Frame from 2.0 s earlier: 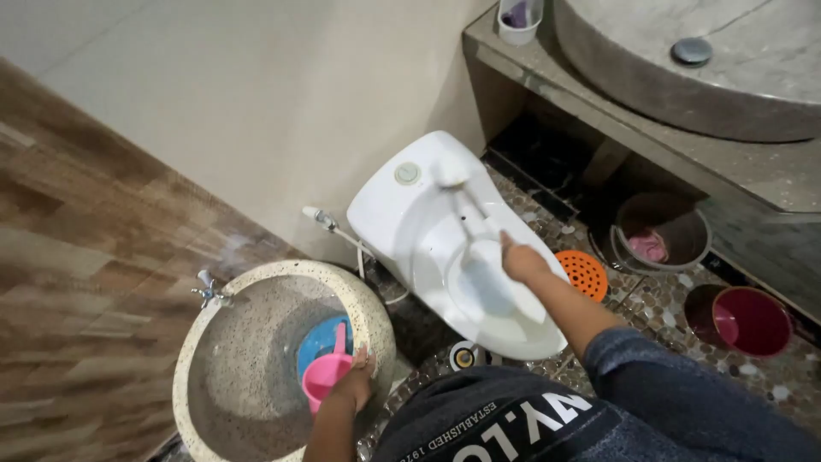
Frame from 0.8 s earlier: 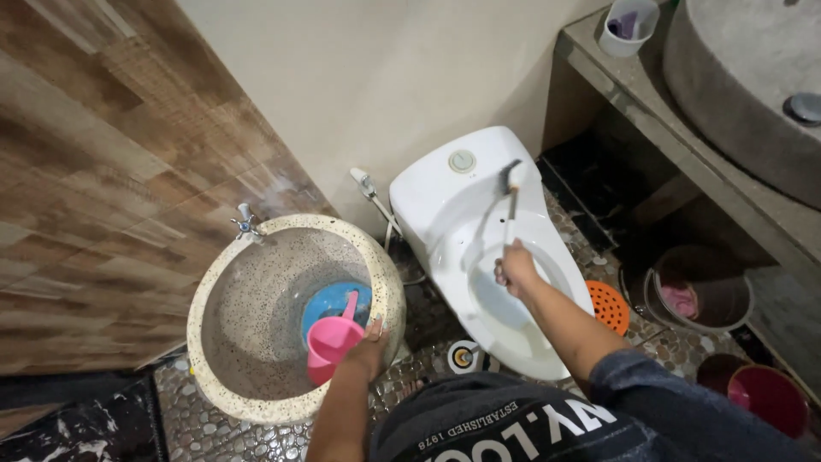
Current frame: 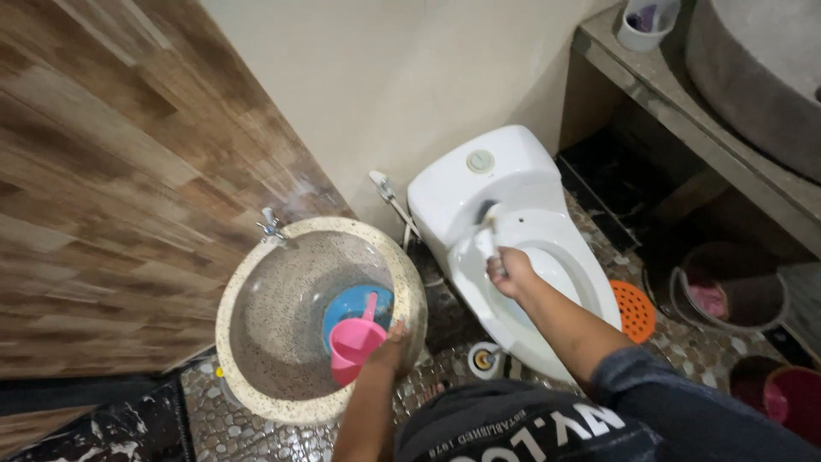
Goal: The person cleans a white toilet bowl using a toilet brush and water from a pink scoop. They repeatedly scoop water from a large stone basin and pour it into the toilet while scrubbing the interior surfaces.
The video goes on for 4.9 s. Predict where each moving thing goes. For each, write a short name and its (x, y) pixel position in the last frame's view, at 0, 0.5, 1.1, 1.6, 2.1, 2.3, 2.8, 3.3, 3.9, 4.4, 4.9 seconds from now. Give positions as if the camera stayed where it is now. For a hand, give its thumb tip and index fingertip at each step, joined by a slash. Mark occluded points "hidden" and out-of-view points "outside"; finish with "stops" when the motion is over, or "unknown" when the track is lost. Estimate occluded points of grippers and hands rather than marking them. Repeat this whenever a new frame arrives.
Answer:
white toilet brush with black bristles: (493, 239) (490, 238) (480, 263) (511, 278) (581, 265) (535, 271) (540, 264) (579, 207) (577, 175) (621, 193) (557, 200)
left hand: (400, 350)/(407, 321) (423, 353)/(415, 326) (421, 345)/(417, 327) (408, 377)/(409, 335) (403, 376)/(406, 334) (404, 376)/(406, 334) (405, 380)/(406, 336) (383, 374)/(412, 328) (387, 370)/(414, 328) (393, 362)/(417, 328) (400, 316)/(393, 343)
right hand: (498, 250)/(492, 254) (494, 254)/(490, 262) (491, 275)/(487, 281) (542, 311)/(536, 290) (586, 307)/(590, 283) (566, 317)/(557, 293) (570, 309)/(563, 286) (597, 259)/(600, 248) (586, 207)/(593, 203) (626, 228)/(624, 228) (569, 253)/(572, 243)

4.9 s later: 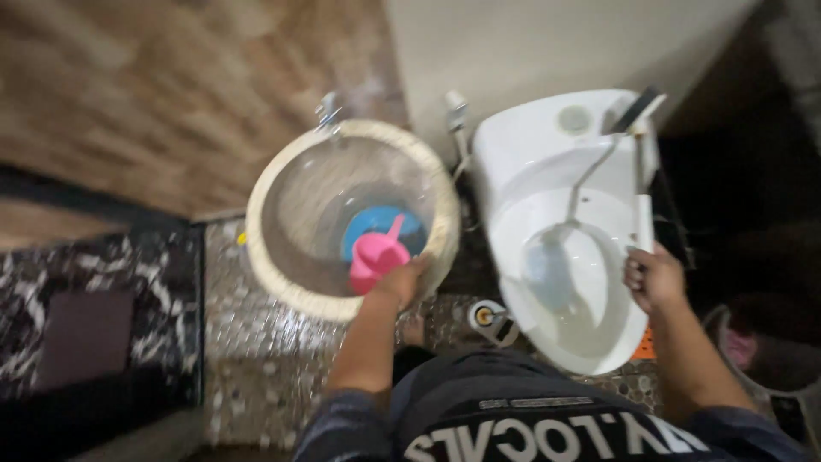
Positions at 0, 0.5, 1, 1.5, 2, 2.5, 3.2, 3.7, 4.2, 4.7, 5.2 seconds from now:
white toilet brush with black bristles: (643, 193) (592, 189) (550, 205) (550, 221) (557, 232) (572, 218) (567, 225) (580, 186) (601, 162) (656, 168) (599, 182)
pink plastic water scoop: (378, 258) (378, 258) (378, 258) (354, 248) (378, 259) (370, 243) (367, 195) (472, 110) (561, 55) (557, 99) (355, 202)
left hand: (431, 253)/(413, 275) (367, 258)/(368, 254) (402, 263)/(413, 258) (376, 242)/(370, 244) (356, 269)/(356, 270) (355, 269)/(358, 262) (352, 261)/(359, 247) (460, 170)/(454, 157) (564, 123)/(534, 103) (515, 151)/(507, 151) (367, 224)/(383, 214)
right hand: (628, 253)/(636, 243) (568, 258)/(575, 240) (533, 286)/(532, 261) (530, 301)/(532, 278) (540, 309)/(543, 284) (551, 293)/(555, 268) (582, 296)/(578, 271) (607, 250)/(600, 221) (622, 205)/(614, 192) (660, 221)/(652, 211) (610, 229)/(617, 211)

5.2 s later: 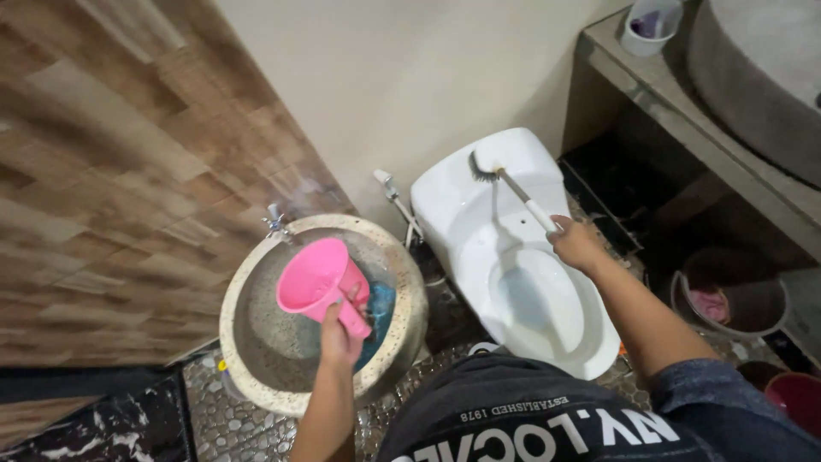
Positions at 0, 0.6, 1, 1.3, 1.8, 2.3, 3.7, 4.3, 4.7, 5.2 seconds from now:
white toilet brush with black bristles: (526, 200) (483, 204) (485, 210) (485, 208) (522, 172) (541, 203) (550, 177) (591, 186) (591, 196) (555, 204)
pink plastic water scoop: (323, 281) (354, 301) (367, 300) (343, 308) stops
left hand: (342, 299)/(355, 287) (356, 300)/(364, 295) (435, 329)/(405, 296) (422, 341)/(402, 298) (410, 332)/(402, 294) (426, 342)/(403, 291) (412, 336)/(386, 298) (415, 331)/(385, 292) (409, 330)/(385, 293) (400, 337)/(387, 293)
right hand: (550, 235)/(550, 218) (520, 227)/(512, 211) (522, 231)/(517, 215) (524, 229)/(518, 214) (542, 204)/(544, 186) (557, 235)/(561, 222) (572, 215)/(573, 219) (605, 215)/(600, 208) (604, 229)/(605, 216) (587, 245)/(578, 224)

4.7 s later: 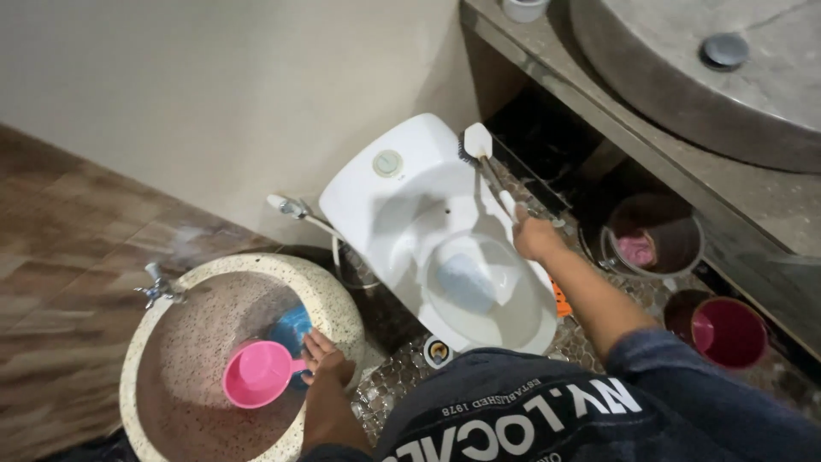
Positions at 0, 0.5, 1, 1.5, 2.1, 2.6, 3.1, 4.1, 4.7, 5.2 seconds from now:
white toilet brush with black bristles: (500, 190) (464, 208) (460, 199) (445, 196) (375, 215) (410, 183) (472, 178) (476, 212) (406, 272) (409, 272)
left hand: (342, 366)/(309, 332) (334, 376)/(313, 331) (350, 362)/(320, 329) (349, 357)/(320, 327) (358, 353)/(322, 326) (359, 355)/(321, 326) (351, 358)/(320, 328) (330, 373)/(322, 345) (362, 336)/(321, 320) (369, 334)/(326, 312)
right hand: (518, 224)/(518, 206) (500, 248)/(491, 223) (487, 230)/(493, 222) (471, 235)/(471, 212) (425, 230)/(407, 217) (456, 209)/(448, 197) (495, 213)/(503, 208) (492, 259)/(492, 235) (450, 319)/(435, 288) (455, 308)/(436, 280)

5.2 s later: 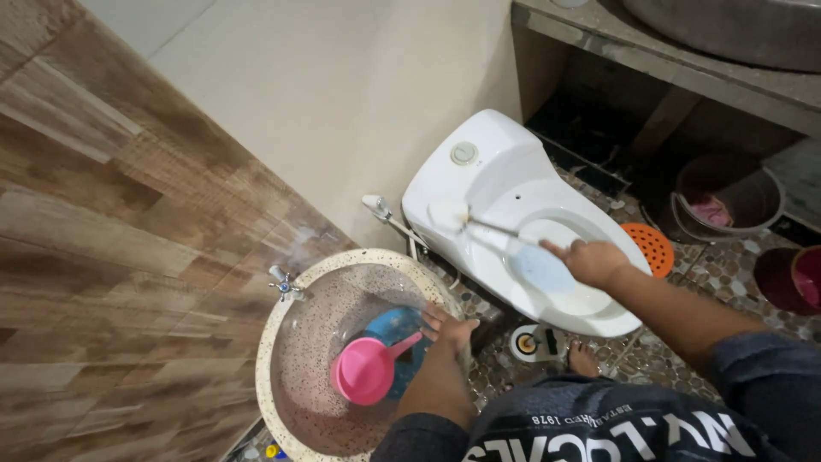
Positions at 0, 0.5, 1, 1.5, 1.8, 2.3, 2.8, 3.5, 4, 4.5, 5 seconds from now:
white toilet brush with black bristles: (516, 235) (487, 209) (472, 192) (460, 205) (487, 179) (507, 181) (544, 162) (516, 172) (550, 187) (528, 200) (503, 218)
left hand: (471, 318)/(425, 303) (480, 316)/(450, 312) (470, 309)/(425, 305) (470, 313)/(424, 305) (469, 311)/(425, 305) (469, 316)/(423, 308) (468, 329)/(421, 310) (455, 333)/(423, 315) (448, 337)/(425, 313) (463, 333)/(419, 310) (461, 318)/(419, 308)
right hand: (571, 259)/(544, 239) (536, 242)/(511, 220) (514, 215)/(491, 201) (507, 211)/(483, 200) (531, 201)/(511, 186) (551, 199)/(537, 182) (577, 193)/(565, 174) (564, 202)/(543, 178) (583, 224)/(573, 198) (550, 244)/(548, 218) (539, 274)/(527, 244)

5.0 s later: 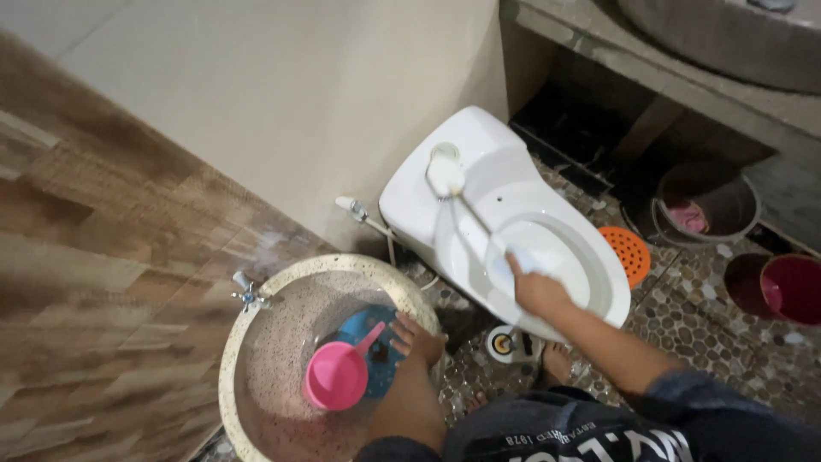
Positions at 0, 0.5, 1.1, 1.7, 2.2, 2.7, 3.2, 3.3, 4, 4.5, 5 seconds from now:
white toilet brush with black bristles: (488, 231) (478, 251) (511, 224) (512, 222) (506, 225) (487, 234) (480, 266) (482, 253) (499, 305) (524, 264) (591, 232)
right hand: (522, 293)/(511, 259) (526, 308)/(505, 274) (530, 283)/(526, 247) (515, 270)/(525, 247) (513, 252)/(522, 241) (506, 255)/(503, 248) (501, 289)/(492, 284) (497, 287)/(490, 276) (528, 356)/(519, 324) (549, 313)/(540, 281) (619, 258)/(613, 247)

